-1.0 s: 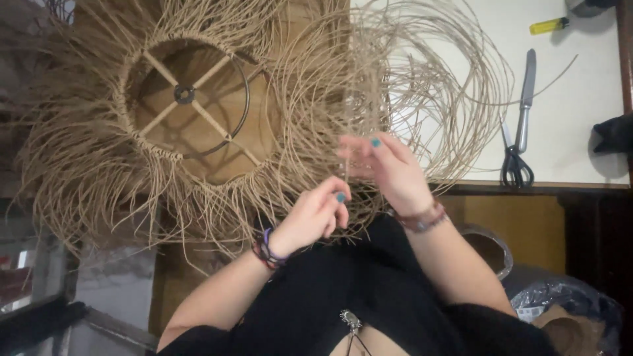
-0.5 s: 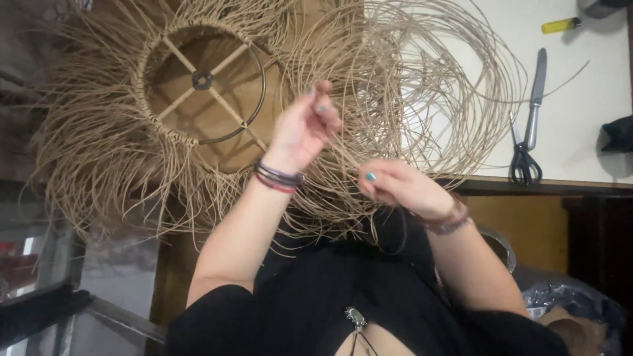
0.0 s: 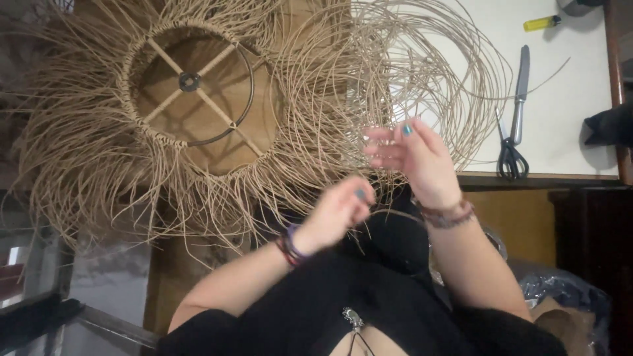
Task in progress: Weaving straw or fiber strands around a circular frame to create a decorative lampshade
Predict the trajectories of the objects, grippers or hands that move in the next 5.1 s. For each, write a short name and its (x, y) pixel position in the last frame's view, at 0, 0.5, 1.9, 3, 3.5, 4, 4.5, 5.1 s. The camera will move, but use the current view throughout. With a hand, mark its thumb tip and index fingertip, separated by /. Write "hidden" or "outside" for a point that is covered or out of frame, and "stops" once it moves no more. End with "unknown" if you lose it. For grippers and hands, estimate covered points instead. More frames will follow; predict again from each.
thin tan fiber strand: (381, 206) (340, 167) (304, 202) (302, 187) (273, 190) (215, 155) (236, 173) (229, 142)
left hand: (361, 194)/(374, 197) (296, 137)/(320, 140) (190, 139)/(194, 147) (237, 206)/(241, 213) (169, 204)/(166, 177) (213, 172)/(209, 149) (237, 176)/(232, 175) (206, 127)/(202, 107)
right hand: (403, 127)/(396, 143) (381, 176)/(371, 179) (399, 206)/(393, 208) (367, 175)/(359, 175) (317, 153)/(302, 158) (219, 128)/(216, 127) (244, 157)/(230, 163) (249, 148)/(244, 146)

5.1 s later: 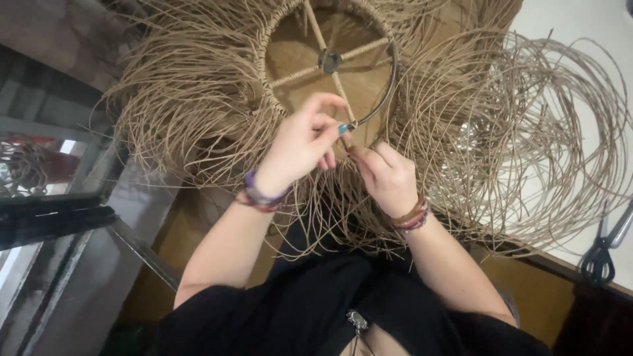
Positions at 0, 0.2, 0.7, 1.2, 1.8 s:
thin tan fiber strand: (347, 144) (339, 150) (311, 179) (327, 170) (329, 136)
left hand: (339, 125)/(342, 102) (208, 123)/(252, 83) (244, 176)/(242, 170) (343, 171)/(347, 152) (301, 69)/(312, 79)
right hand: (358, 155)/(354, 151) (347, 165)/(340, 164) (337, 160)/(331, 163) (344, 163)/(335, 163) (342, 160)/(344, 164)

